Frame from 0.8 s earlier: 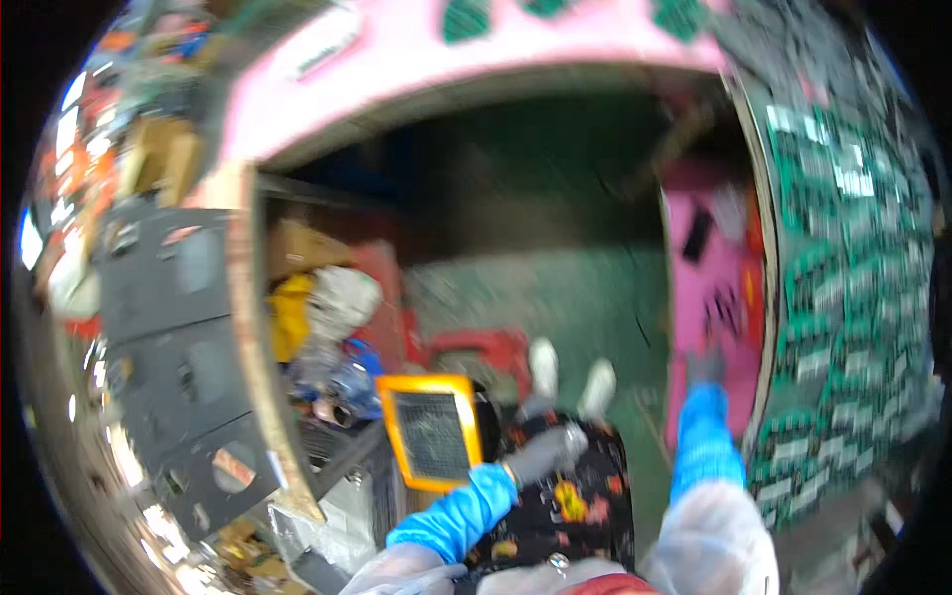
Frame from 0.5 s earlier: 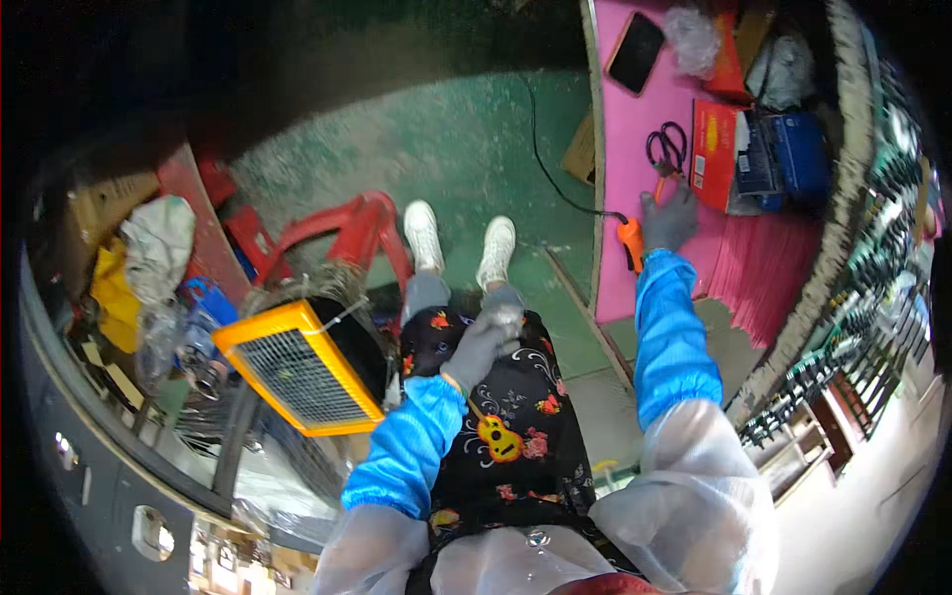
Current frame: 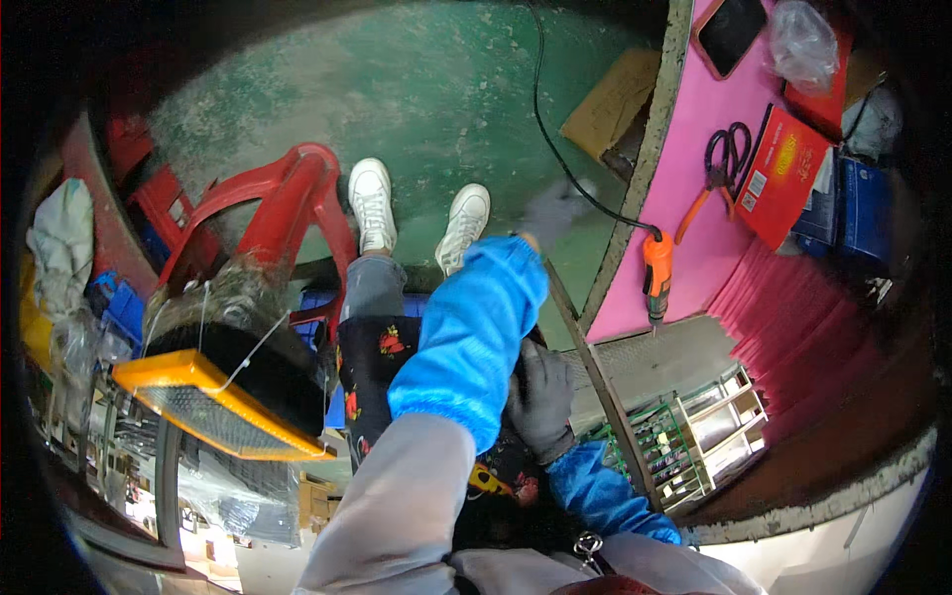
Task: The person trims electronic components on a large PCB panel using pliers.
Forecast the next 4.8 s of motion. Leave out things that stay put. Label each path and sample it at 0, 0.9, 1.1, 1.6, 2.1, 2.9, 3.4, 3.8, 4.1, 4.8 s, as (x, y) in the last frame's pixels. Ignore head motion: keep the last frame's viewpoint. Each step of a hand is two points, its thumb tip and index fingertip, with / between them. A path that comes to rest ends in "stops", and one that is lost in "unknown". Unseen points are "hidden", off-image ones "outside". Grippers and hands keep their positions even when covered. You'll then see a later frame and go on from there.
left hand: (584, 200)/(582, 194) (356, 275)/(360, 230) (377, 545)/(329, 52) unknown
right hand: (510, 379)/(529, 338) (464, 397)/(471, 364) (480, 465)/(491, 435) unknown

